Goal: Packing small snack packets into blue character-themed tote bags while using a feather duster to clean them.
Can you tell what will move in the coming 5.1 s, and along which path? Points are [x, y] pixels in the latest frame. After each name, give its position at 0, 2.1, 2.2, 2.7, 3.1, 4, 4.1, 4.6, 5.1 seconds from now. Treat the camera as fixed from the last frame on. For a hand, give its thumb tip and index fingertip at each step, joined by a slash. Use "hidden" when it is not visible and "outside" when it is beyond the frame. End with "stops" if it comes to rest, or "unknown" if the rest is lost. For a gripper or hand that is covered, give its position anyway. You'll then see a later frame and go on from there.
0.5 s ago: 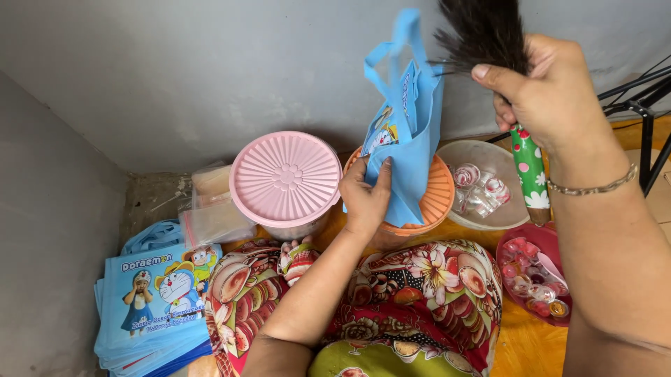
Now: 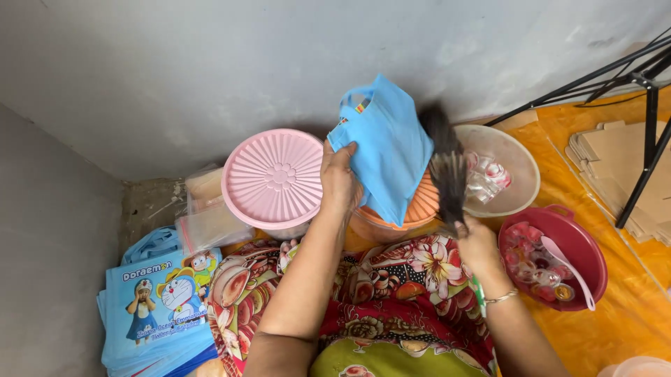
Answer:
blue Doraemon tote bag: [383, 147] [394, 126] [392, 125] [381, 118] [399, 122] [409, 160] [413, 156] [412, 156] [420, 164]
feather duster with green floral handle: [453, 199] [466, 213] stops
left hand: [354, 145]/[346, 133] [379, 161]/[377, 133] [378, 159]/[376, 131] [416, 155]/[392, 122] [367, 169]/[365, 156] [359, 134]/[350, 135] [364, 129]/[354, 130] [373, 135]/[366, 132] [376, 151]/[383, 137]

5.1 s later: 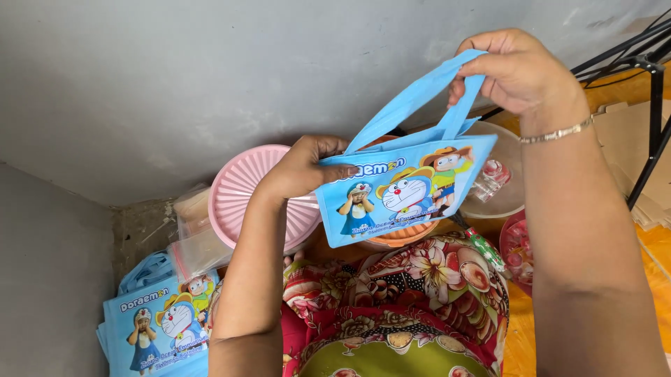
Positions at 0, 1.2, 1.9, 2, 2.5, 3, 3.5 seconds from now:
blue Doraemon tote bag: [404, 188] [382, 163] [365, 178] [369, 172] [381, 180] [383, 187] [361, 196]
feather duster with green floral handle: [470, 232] [508, 165] [411, 184] [486, 183] [449, 241] [442, 240] [442, 240]
left hand: [355, 177]/[363, 160] [327, 141]/[341, 134] [320, 150]/[329, 147] [320, 153]/[330, 150] [338, 166]/[354, 160] [346, 177]/[366, 174] [338, 184]/[344, 198]
right hand: [453, 77]/[455, 75] [488, 253]/[479, 257] [448, 244]/[442, 217] [488, 218]/[485, 204] [442, 218]/[441, 225] [413, 136]/[414, 126] [406, 140]/[400, 127]

